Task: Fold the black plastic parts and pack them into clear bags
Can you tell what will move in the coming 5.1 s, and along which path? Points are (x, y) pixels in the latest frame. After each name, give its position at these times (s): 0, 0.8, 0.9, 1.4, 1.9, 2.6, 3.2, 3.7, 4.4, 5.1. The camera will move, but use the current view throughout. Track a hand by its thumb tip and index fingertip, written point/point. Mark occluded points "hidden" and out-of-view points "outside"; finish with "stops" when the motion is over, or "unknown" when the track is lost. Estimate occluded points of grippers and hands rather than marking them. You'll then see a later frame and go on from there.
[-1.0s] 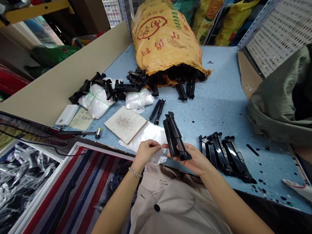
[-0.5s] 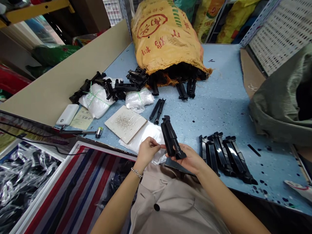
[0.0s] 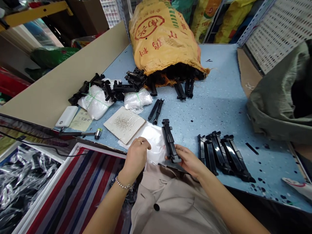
bunch of black plastic parts: (169, 141) (174, 141) (175, 141) (171, 159) (156, 154) hidden hidden hidden hidden hidden
bunch of black plastic parts: (206, 153) (206, 153) (206, 153) (206, 153) (206, 153) (199, 154) (174, 144) (175, 147) (175, 149) (192, 160)
left hand: (145, 149)/(151, 149) (164, 152)/(163, 149) (160, 149)/(162, 148) (149, 148)/(155, 135) (158, 180)/(166, 169) (171, 151)/(168, 148) (162, 143)/(161, 143) (165, 147)/(159, 148) (167, 146)/(161, 148) (167, 149)/(173, 138)
right hand: (171, 149)/(167, 149) (176, 149)/(175, 151) (177, 148)/(176, 150) (179, 165)/(173, 174) (167, 170)/(160, 163) (203, 162)/(204, 149) (172, 151)/(167, 146) (174, 154)/(169, 148) (177, 154)/(174, 152) (190, 163)/(181, 162)

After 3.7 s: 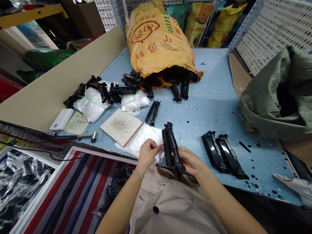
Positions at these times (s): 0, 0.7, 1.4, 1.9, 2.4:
bunch of black plastic parts: (171, 148) (172, 149) (188, 159) (179, 155) (181, 145)
clear plastic bag: (152, 142) (155, 143) (159, 143) (166, 144) (167, 134)
left hand: (162, 148)/(156, 149) (164, 147)/(158, 149) (164, 150)/(170, 139) (175, 165)/(187, 152) (161, 152)/(164, 136)
right hand: (171, 154)/(166, 149) (174, 154)/(170, 152) (186, 162)/(178, 162) (180, 153)/(181, 145) (179, 149)/(173, 146)

